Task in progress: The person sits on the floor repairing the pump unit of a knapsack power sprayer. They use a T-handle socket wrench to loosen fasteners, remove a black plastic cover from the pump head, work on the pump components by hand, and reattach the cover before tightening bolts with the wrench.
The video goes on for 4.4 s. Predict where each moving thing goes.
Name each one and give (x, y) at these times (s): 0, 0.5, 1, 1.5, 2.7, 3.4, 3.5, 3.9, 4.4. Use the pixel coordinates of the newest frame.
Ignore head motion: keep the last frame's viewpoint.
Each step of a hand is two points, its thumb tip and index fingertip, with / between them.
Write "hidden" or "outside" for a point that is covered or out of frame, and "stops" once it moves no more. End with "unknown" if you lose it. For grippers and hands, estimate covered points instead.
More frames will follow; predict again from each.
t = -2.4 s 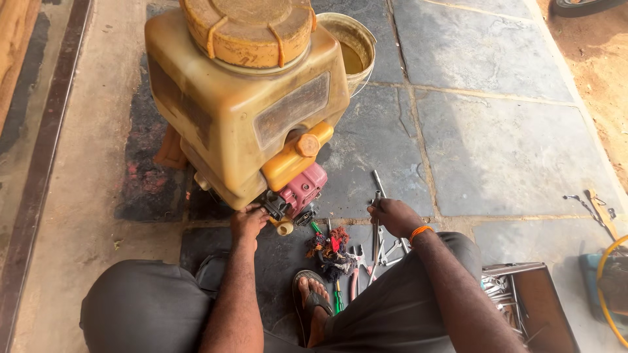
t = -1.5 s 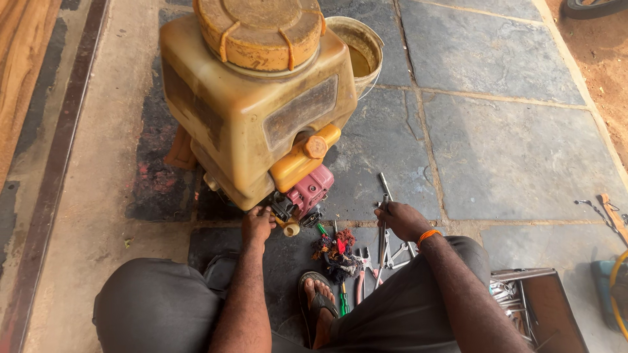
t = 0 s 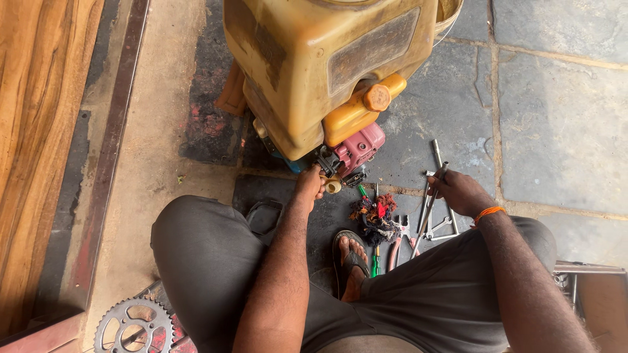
T-handle socket wrench: (430, 209) (425, 207) (427, 207) (426, 208) (417, 204) stops
left hand: (320, 166)/(324, 173) (310, 165)/(314, 175) (312, 165)/(313, 171) (312, 165)/(312, 171) (312, 162)/(313, 168) (308, 160)/(315, 171) (304, 161)/(313, 173) (311, 156)/(313, 164) (308, 156)/(304, 161)
right hand: (432, 178)/(434, 190) (421, 179)/(426, 189) (420, 176)/(425, 187) stops

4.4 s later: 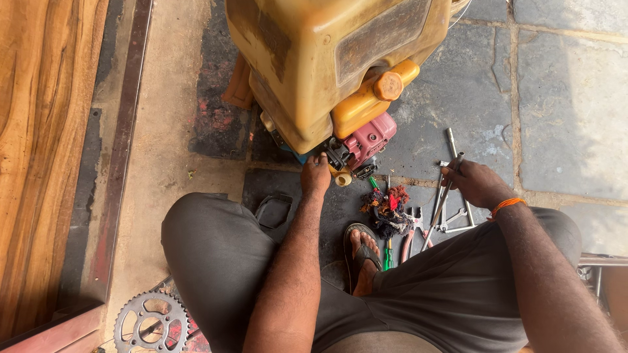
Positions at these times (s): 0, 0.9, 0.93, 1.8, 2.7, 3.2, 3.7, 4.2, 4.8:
left hand: (326, 151)/(322, 157) (329, 155)/(330, 162) (328, 154)/(328, 161) (329, 161)/(330, 167) (328, 159)/(331, 166) (320, 161)/(327, 169) (330, 146)/(329, 168) (333, 146)/(329, 169) (334, 147)/(330, 158)

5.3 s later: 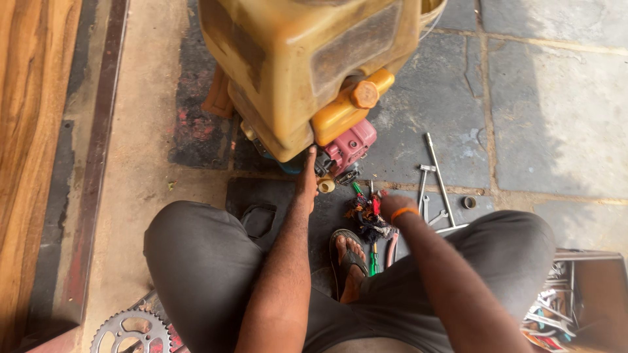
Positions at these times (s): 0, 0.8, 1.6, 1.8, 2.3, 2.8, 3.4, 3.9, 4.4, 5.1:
black plastic cover: (321, 162) (322, 159) (322, 161) (321, 161) (309, 175) (296, 190) (316, 212) (319, 204) (238, 168) (299, 185)
left hand: (313, 151)/(309, 160) (315, 145)/(312, 149) (317, 150)/(317, 154) (315, 149)/(316, 157) (298, 157)/(311, 170) (276, 169)/(318, 189) (285, 176)/(349, 203) (300, 166)/(352, 197) (197, 156)/(268, 143) (282, 164)/(307, 188)
right hand: (384, 205)/(388, 206) (325, 160)/(370, 129) (328, 159)/(370, 135) (328, 159)/(370, 134) (333, 172)/(371, 136) (360, 170)/(368, 155) (334, 193)/(322, 192) (340, 179)/(329, 176) (423, 118)/(412, 124) (303, 203)/(299, 188)

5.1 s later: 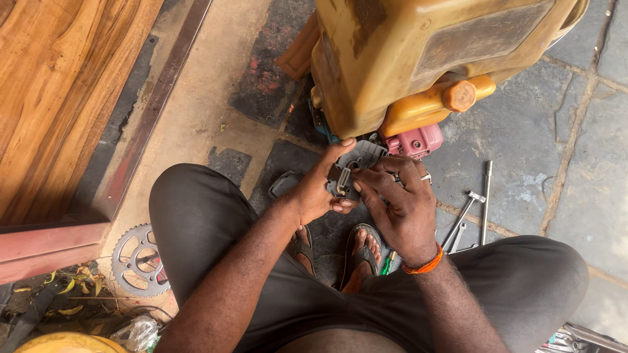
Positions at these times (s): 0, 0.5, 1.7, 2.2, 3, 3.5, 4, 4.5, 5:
black plastic cover: (355, 169) (353, 171) (341, 159) (339, 154) (377, 162) (376, 169) (383, 170) (369, 157) (363, 155)
left hand: (346, 142)/(361, 174) (340, 142)/(368, 170) (319, 133)/(361, 137) (325, 134)/(352, 142) (369, 158)/(372, 151) (371, 166)/(369, 161) (367, 162)/(369, 173) (362, 153)/(364, 163) (355, 152)/(359, 158)
right hand: (356, 188)/(359, 171) (343, 207)/(354, 184) (338, 205)/(342, 191) (334, 211)/(343, 187) (394, 171)/(409, 142) (393, 168)/(405, 155) (432, 158)/(406, 151) (397, 166)/(409, 147) (366, 173)/(383, 144)

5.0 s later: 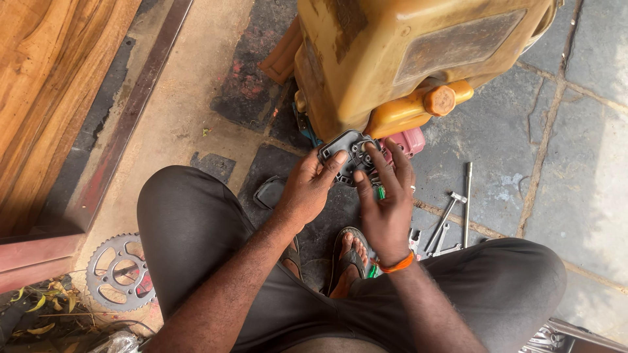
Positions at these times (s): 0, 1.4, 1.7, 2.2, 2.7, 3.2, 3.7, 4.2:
black plastic cover: (349, 158) (356, 158) (357, 158) (354, 165) (363, 167) (358, 162) (352, 164) (363, 173)
left hand: (341, 155)/(345, 161) (346, 155)/(351, 163) (344, 156)/(353, 157) (346, 163)/(351, 158) (352, 163)/(358, 160) (347, 158)/(351, 167) (342, 162)/(346, 163) (353, 168)/(356, 167)
right hand: (353, 176)/(368, 147) (372, 171)/(379, 151) (383, 165)/(380, 151) (378, 172)/(374, 163) (376, 171)/(387, 147) (390, 166)/(401, 156) (357, 178)/(365, 167) (379, 165)/(385, 151)

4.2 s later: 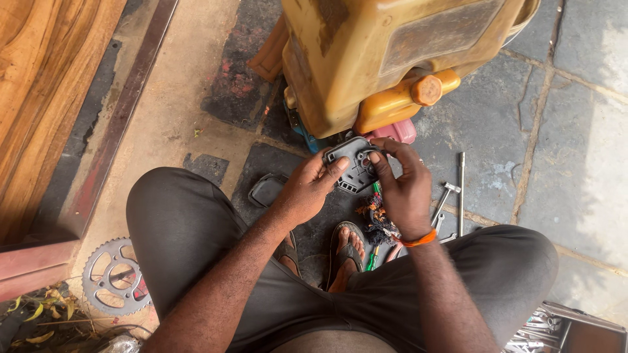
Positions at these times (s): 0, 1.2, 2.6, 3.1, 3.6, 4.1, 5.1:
black plastic cover: (354, 165) (334, 191) (342, 154) (343, 151) (346, 151) (349, 149) (353, 148)
left hand: (344, 160)/(347, 160) (328, 167)/(335, 190) (329, 133)/(349, 148) (330, 134)/(345, 150) (337, 135)/(330, 142) (335, 131)/(352, 151) (344, 132)/(339, 139)
right hand: (369, 157)/(375, 142) (324, 208)/(339, 176) (403, 189)/(412, 169) (403, 189)/(411, 170) (402, 188)/(411, 169) (367, 162)/(362, 161) (361, 153)/(358, 160)

